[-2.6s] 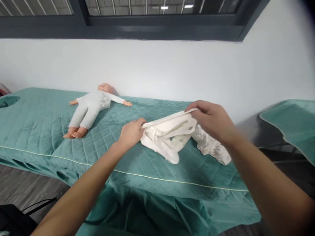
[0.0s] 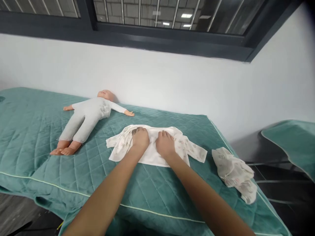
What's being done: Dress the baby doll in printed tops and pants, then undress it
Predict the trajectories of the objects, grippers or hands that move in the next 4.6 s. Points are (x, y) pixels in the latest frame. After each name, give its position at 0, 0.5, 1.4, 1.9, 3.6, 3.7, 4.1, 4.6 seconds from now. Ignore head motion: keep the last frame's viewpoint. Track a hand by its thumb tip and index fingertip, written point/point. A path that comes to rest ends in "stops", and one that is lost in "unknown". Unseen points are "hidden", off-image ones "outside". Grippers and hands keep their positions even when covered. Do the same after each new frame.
white printed baby top: (153, 146) (152, 144) (152, 139) (152, 139) (156, 138) stops
left hand: (143, 135)/(144, 132) (144, 126)/(137, 117) (144, 123)/(139, 115) (144, 123)/(138, 117) (123, 149)/(124, 142) (124, 148)/(124, 142) (120, 143)/(118, 140) (109, 132)/(112, 128)
right hand: (159, 138)/(159, 136) (161, 134)/(162, 129) (163, 133)/(166, 122) (160, 128)/(165, 120) (142, 127)/(144, 121) (138, 124)/(142, 119) (139, 126)/(139, 122) (140, 125)/(140, 121)

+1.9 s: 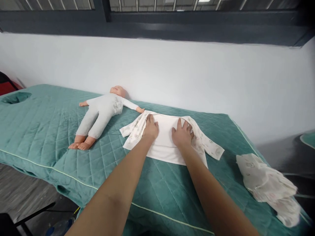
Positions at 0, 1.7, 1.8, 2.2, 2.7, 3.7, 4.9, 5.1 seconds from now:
left hand: (156, 121)/(150, 114) (136, 147)/(137, 140) (136, 147)/(137, 141) (133, 141)/(131, 138) (122, 129)/(124, 125) (124, 117)/(121, 115) (141, 148)/(142, 142) (137, 146)/(139, 143)
right hand: (175, 127)/(180, 119) (155, 125)/(157, 119) (150, 122)/(154, 117) (151, 124)/(152, 120) (152, 123)/(152, 119) (155, 124)/(154, 118) (155, 124)/(158, 120) (153, 121)/(155, 119)

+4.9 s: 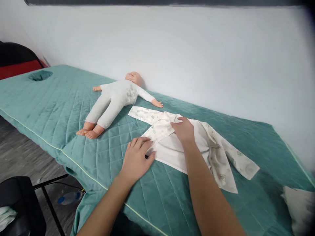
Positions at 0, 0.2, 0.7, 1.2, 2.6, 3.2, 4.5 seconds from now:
white printed baby top: (187, 144) (187, 146) (185, 144) (181, 143) (184, 150) (182, 148) (182, 147)
left hand: (152, 149)/(155, 142) (148, 146)/(151, 143) (143, 140)/(146, 137) (160, 153)/(152, 161) (153, 144)/(148, 153) (154, 143)/(149, 152) (253, 210)/(247, 204)
right hand: (172, 123)/(176, 119) (171, 120)/(173, 117) (163, 124)/(161, 117) (187, 154)/(187, 161) (259, 158)/(260, 153) (214, 141)/(213, 143) (235, 141)/(236, 139)

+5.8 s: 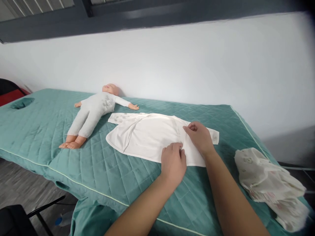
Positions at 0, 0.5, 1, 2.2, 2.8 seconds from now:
left hand: (182, 150)/(184, 148) (182, 151)/(185, 146) (186, 150)/(187, 149) (179, 127)/(179, 125) (173, 123)/(169, 119)
right hand: (184, 126)/(188, 129) (184, 126)/(187, 129) (185, 125)/(186, 129) (185, 117)/(185, 119) (183, 117)/(181, 115)

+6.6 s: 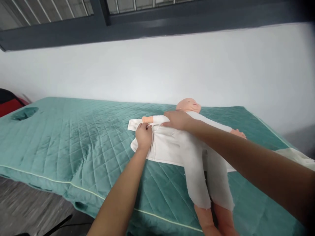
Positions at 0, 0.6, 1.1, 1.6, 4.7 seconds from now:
white printed baby top: (170, 146) (172, 145) (171, 144) (172, 144) (178, 138)
baby doll: (199, 138) (206, 141) (203, 139) (201, 136) (182, 136)
left hand: (149, 125)/(150, 127) (144, 125)/(146, 125) (150, 125)/(151, 126) (149, 129)/(146, 133) (179, 112)/(179, 112)
right hand: (162, 124)/(167, 121) (167, 127)/(171, 125) (166, 126)/(170, 122) (225, 134)/(221, 135) (200, 130)/(195, 120)

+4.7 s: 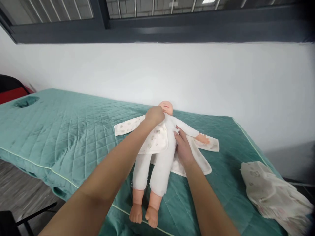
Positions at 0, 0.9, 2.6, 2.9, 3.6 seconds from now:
white printed baby top: (157, 139) (155, 134) (151, 134) stops
left hand: (161, 114)/(162, 114) (149, 144)/(147, 151) (118, 122)/(117, 117) (115, 123)/(120, 119) (137, 118)/(144, 115)
right hand: (176, 133)/(176, 123) (174, 133)/(173, 125) (174, 134)/(175, 127) (174, 134)/(175, 126) (203, 131)/(203, 129)

